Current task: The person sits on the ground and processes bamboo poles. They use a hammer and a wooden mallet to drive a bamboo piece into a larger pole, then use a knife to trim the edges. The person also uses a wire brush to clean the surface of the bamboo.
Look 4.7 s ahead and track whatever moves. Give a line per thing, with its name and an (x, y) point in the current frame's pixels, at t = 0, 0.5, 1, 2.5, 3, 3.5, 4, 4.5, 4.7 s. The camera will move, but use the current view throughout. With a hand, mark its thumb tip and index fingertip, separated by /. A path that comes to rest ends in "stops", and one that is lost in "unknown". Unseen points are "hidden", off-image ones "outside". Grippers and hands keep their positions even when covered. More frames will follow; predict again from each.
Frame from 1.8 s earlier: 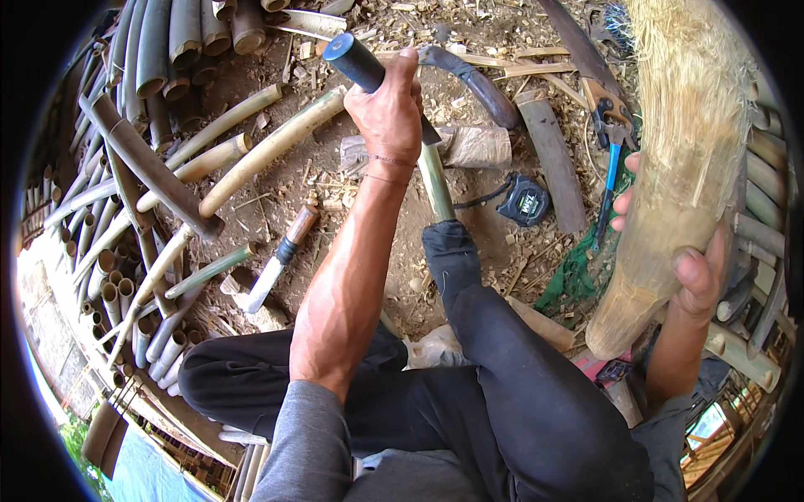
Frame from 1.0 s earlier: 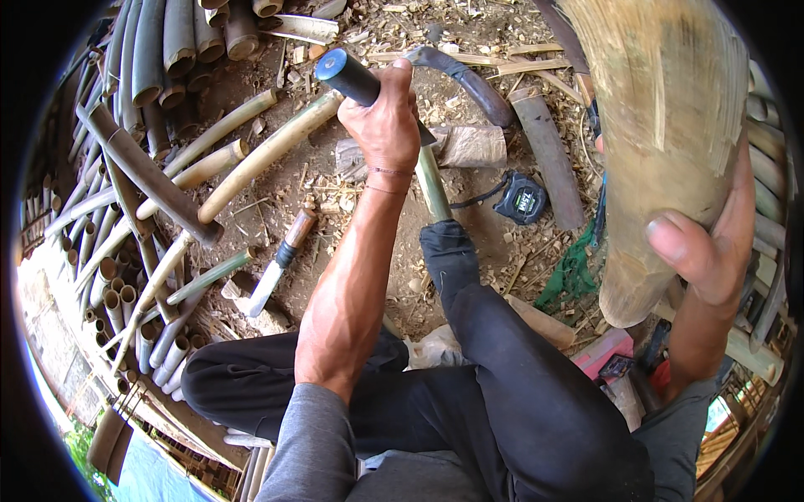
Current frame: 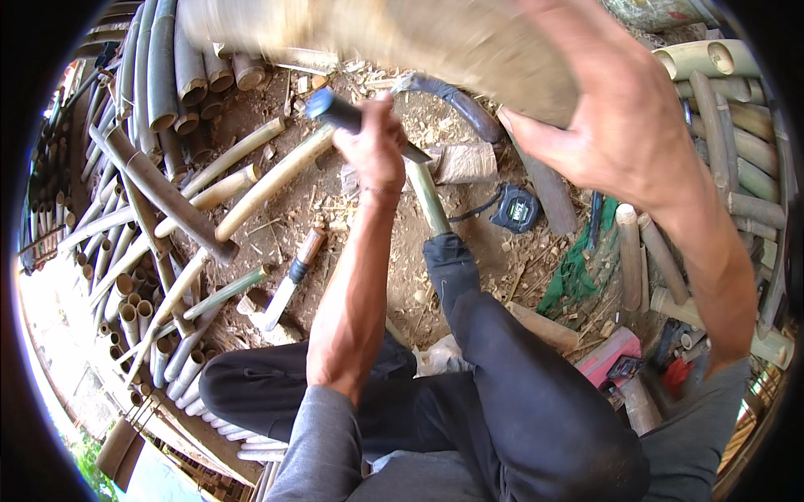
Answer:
blue-handled chisel: (352, 118) (376, 109) (381, 106) (389, 106) (396, 102) (389, 114) (288, 112) (343, 152) (344, 149)
frayed wooden club mallet: (440, 38) (583, 91) (589, 93) (599, 101) (602, 105) (471, 90) (575, 93) (578, 109) (577, 115)
left hand: (375, 99)/(374, 125) (412, 98)/(402, 125) (418, 98)/(415, 123) (426, 97)/(420, 121) (430, 96)/(424, 121) (425, 104)/(421, 128) (311, 73)/(329, 100) (368, 121)/(366, 140) (369, 118)/(363, 141)
right hand: (512, 102)/outside (536, 124)/outside (571, 120)/outside (568, 137)/outside (569, 141)/outside (524, 137)/outside (557, 143)/outside (579, 156)/(608, 42) (541, 158)/(614, 14)

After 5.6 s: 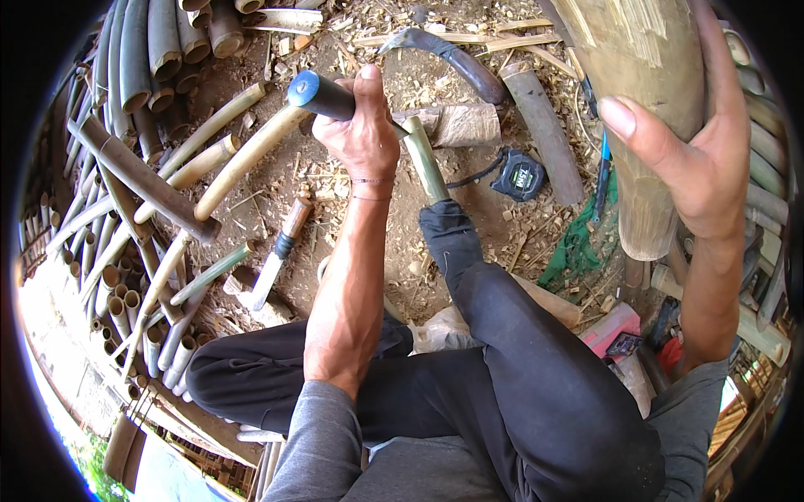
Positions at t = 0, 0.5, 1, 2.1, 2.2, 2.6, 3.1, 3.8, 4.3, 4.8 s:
blue-handled chisel: (340, 104) (375, 90) (431, 134) (479, 211) (481, 211) (482, 205) (478, 187) (406, 145) (398, 134) (361, 65)
frayed wooden club mallet: (643, 75) (459, 9) (664, 94) (680, 210) (680, 210) (685, 228) (573, 225) (558, 248) (551, 260) (652, 195)
short pale green bamboo piece: (428, 171) (428, 171) (428, 171) (428, 171) (428, 171) (428, 171) (428, 171) (396, 126) (424, 169) (424, 169)
left hand: (368, 71)/(363, 92) (402, 60)/(404, 92) (468, 132)/(447, 142) (499, 197)/(480, 202) (500, 197)/(480, 202) (500, 197)/(485, 192) (495, 170)/(474, 168) (439, 162)/(420, 162) (412, 144)/(398, 149) (400, 48)/(396, 73)

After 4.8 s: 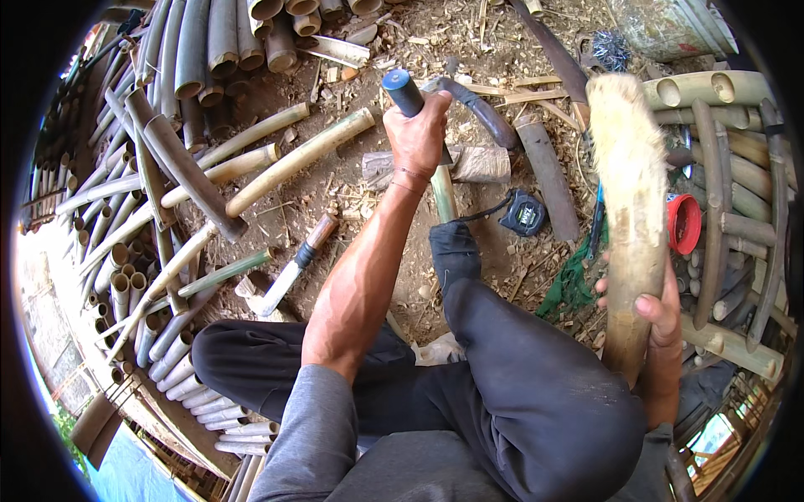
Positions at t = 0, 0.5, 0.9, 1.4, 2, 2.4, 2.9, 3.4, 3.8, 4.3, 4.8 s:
blue-handled chisel: (411, 102) (410, 105) (425, 119) (374, 114) (408, 122) (416, 126) (410, 147) (406, 165) (376, 234) stops
frayed wooden club mallet: (634, 220) (658, 192) (485, 85) (600, 99) (631, 127) (632, 138) (393, 183) (579, 259) (572, 266) (564, 274) (557, 281)
short pale green bamboo piece: (443, 197) (443, 197) (443, 197) (443, 197) (443, 197) (443, 197) (443, 197) (443, 197) (455, 222) (433, 217) (444, 181)
left hand: (443, 92)/(437, 112) (444, 95)/(436, 115) (452, 103)/(448, 125) (412, 89)/(411, 111) (437, 104)/(428, 124) (442, 108)/(434, 130) (436, 131)/(432, 142) (405, 165)/(400, 157) (434, 237)/(449, 221) (449, 217)/(434, 202) (459, 206)/(439, 193)
right hand: (644, 299)/(632, 229) (663, 275)/(643, 196) (582, 163)/(567, 61) (581, 147)/(620, 14) (583, 177)/(658, 43) (600, 191)/(670, 67) (553, 235)/(501, 163) (576, 331)/(613, 277) (573, 363)/(601, 320) (585, 361)/(609, 320) (579, 364)/(602, 324)

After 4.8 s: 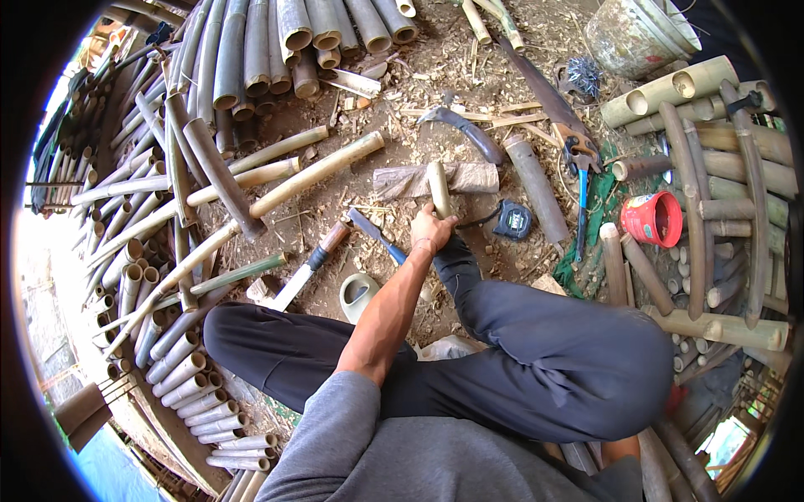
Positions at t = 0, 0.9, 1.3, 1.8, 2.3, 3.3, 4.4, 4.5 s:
blue-handled chisel: (382, 240) (375, 119) (421, 115) (424, 114) (431, 115) (451, 127) (490, 224) (490, 222)
frayed wooden club mallet: (549, 286) (605, 229) (627, 156) (619, 155) (607, 140) (613, 132) (621, 242) (629, 243)
left hand: (454, 219)/(437, 210) (404, 118)/(399, 131) (441, 109)/(437, 131) (445, 108)/(444, 125) (450, 108)/(447, 127) (481, 134)/(461, 149) (493, 232)/(490, 221) (494, 231)/(490, 219)
right hand: (577, 364)/(596, 324) (599, 293)/(621, 232) (614, 225)/(626, 170) (609, 208)/(620, 154) (588, 186)/(614, 115) (593, 184)/(623, 127) (587, 308)/(615, 262) (586, 312)/(611, 263)

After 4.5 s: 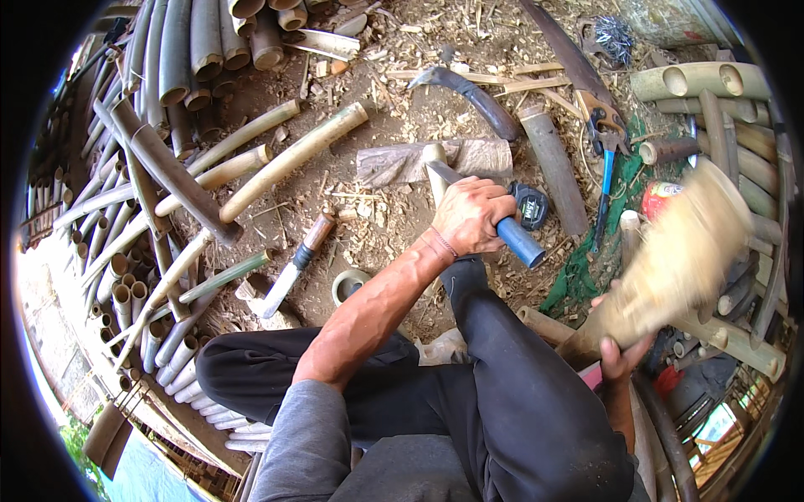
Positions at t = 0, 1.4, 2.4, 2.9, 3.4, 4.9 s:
blue-handled chisel: (506, 228) (379, 126) (392, 116) (413, 77) (505, 230) (507, 220)
frayed wooden club mallet: (663, 270) (650, 194) (666, 121) (480, 20) (653, 206) (683, 242)
left hand: (509, 230)/(506, 218) (408, 102)/(402, 128) (424, 95)/(418, 127) (436, 71)/(437, 92) (520, 213)/(498, 221) (520, 216)/(509, 210)
right hand: (604, 343)/(638, 284) (624, 285)/(632, 212) (638, 202)/(665, 84) (571, 65)/outside (626, 286)/(664, 215) (639, 332)/(673, 255)

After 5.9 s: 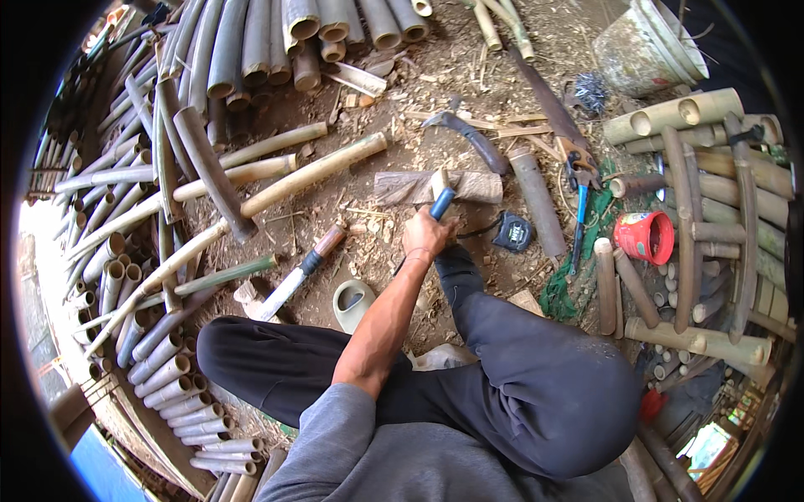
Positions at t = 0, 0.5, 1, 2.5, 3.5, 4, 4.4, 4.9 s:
blue-handled chisel: (441, 205) (427, 189) (416, 120) (422, 124) (434, 125) (442, 122) stops
frayed wooden club mallet: (525, 302) (532, 301) (641, 176) (561, 111) (590, 125) (594, 127) stops
short pale green bamboo piece: (440, 184) (444, 211) stops
left hand: (458, 219)/(434, 216) (438, 196)/(422, 206) (441, 113)/(436, 130) (446, 118)/(441, 136) (462, 127)/(453, 141) (470, 124)/(462, 137) stops
right hand: (555, 359)/(574, 326) (554, 358)/(567, 325) (633, 249)/(641, 194) (561, 138)/(572, 59) (561, 157)/(596, 58) (567, 160)/(605, 64) (564, 145)/(606, 58) (570, 149)/(606, 61)

